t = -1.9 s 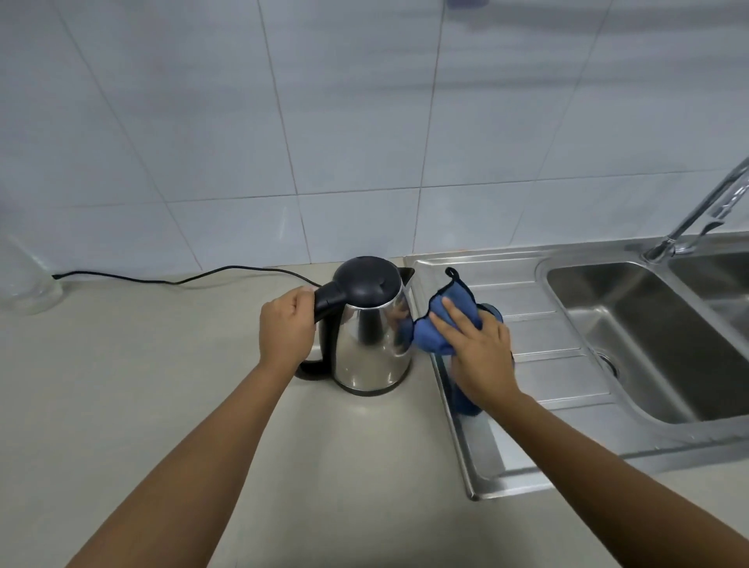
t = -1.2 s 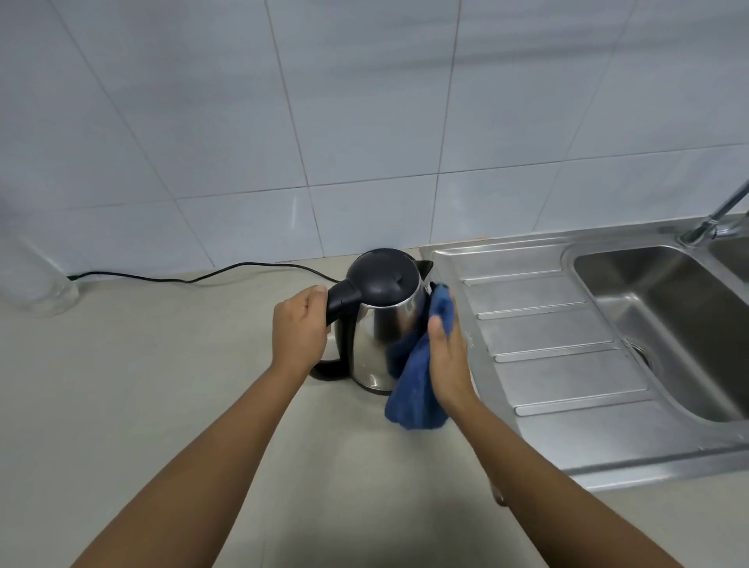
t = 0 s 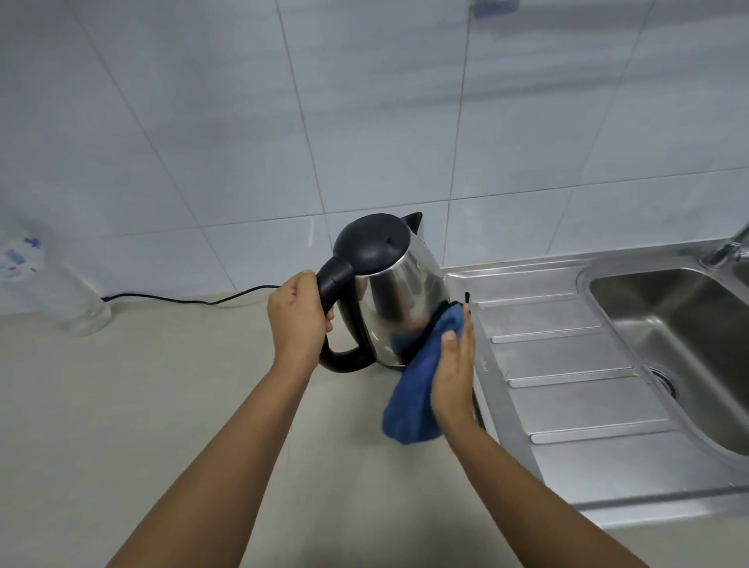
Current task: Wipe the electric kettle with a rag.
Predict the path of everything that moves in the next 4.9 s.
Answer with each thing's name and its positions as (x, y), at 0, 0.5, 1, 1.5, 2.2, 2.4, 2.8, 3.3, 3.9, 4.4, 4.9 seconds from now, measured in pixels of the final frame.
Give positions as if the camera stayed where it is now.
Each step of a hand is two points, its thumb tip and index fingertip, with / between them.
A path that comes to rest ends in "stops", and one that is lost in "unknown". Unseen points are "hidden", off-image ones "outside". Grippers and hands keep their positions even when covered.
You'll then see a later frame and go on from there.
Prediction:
stainless steel electric kettle: (391, 290) (401, 317) (422, 381) (427, 387) (417, 383) (414, 379) (403, 364) (404, 351) (400, 379) (388, 403) (379, 394)
blue and gray rag: (426, 377) (451, 375) (488, 419) (495, 428) (472, 445) (457, 443) (425, 440) (469, 387) (474, 399) (444, 437) (441, 425)
left hand: (308, 279)/(323, 299) (323, 296)/(336, 320) (350, 339)/(348, 369) (356, 326)/(362, 360) (387, 336)/(325, 331) (385, 320)/(330, 309) (377, 302)/(335, 281) (424, 343)/(371, 303) (392, 346)/(368, 320) (362, 363)/(375, 331) (371, 334)/(371, 320)
right hand: (444, 328)/(462, 307) (445, 331)/(462, 293) (457, 340)/(460, 355) (480, 346)/(463, 350) (481, 356)/(460, 360) unknown

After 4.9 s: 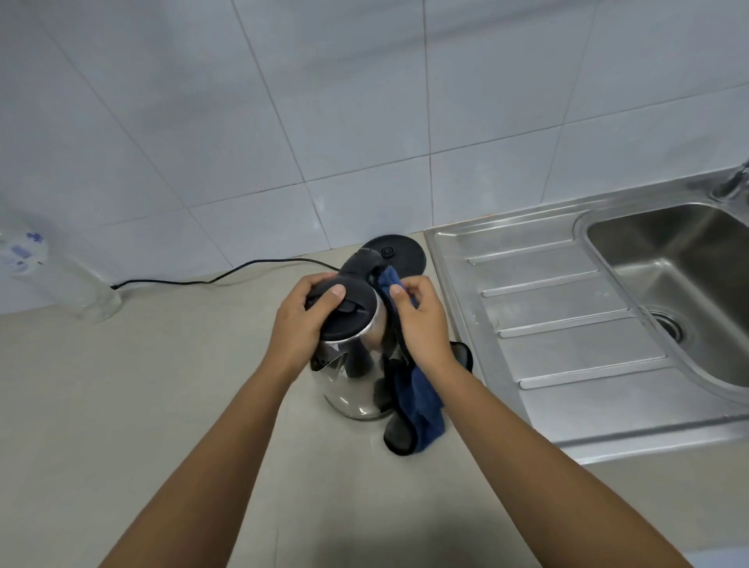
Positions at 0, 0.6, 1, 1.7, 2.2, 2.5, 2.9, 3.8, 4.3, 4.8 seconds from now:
stainless steel electric kettle: (355, 348) (355, 344) (370, 342) (372, 344) (381, 343) (372, 338) (372, 329) (368, 342) (388, 298) (380, 215)
blue and gray rag: (417, 372) (415, 382) (448, 365) (459, 402) (500, 368) (506, 363) stops
left hand: (341, 290)/(343, 279) (337, 287)/(341, 278) (351, 277)/(344, 274) (349, 277)/(342, 274) (354, 274)/(343, 273) (331, 245)/(324, 250) (326, 260)/(358, 266) (321, 252)/(331, 279) (313, 235)/(329, 262) (315, 163)/(326, 201)
right hand: (395, 286)/(394, 289) (373, 376)/(376, 335) (441, 339)/(442, 284) (445, 375)/(450, 334) (471, 338)/(478, 305) (421, 342)/(436, 307) (368, 351)/(424, 311) (400, 347)/(430, 336) (438, 281)/(421, 286) (424, 190)/(405, 208)

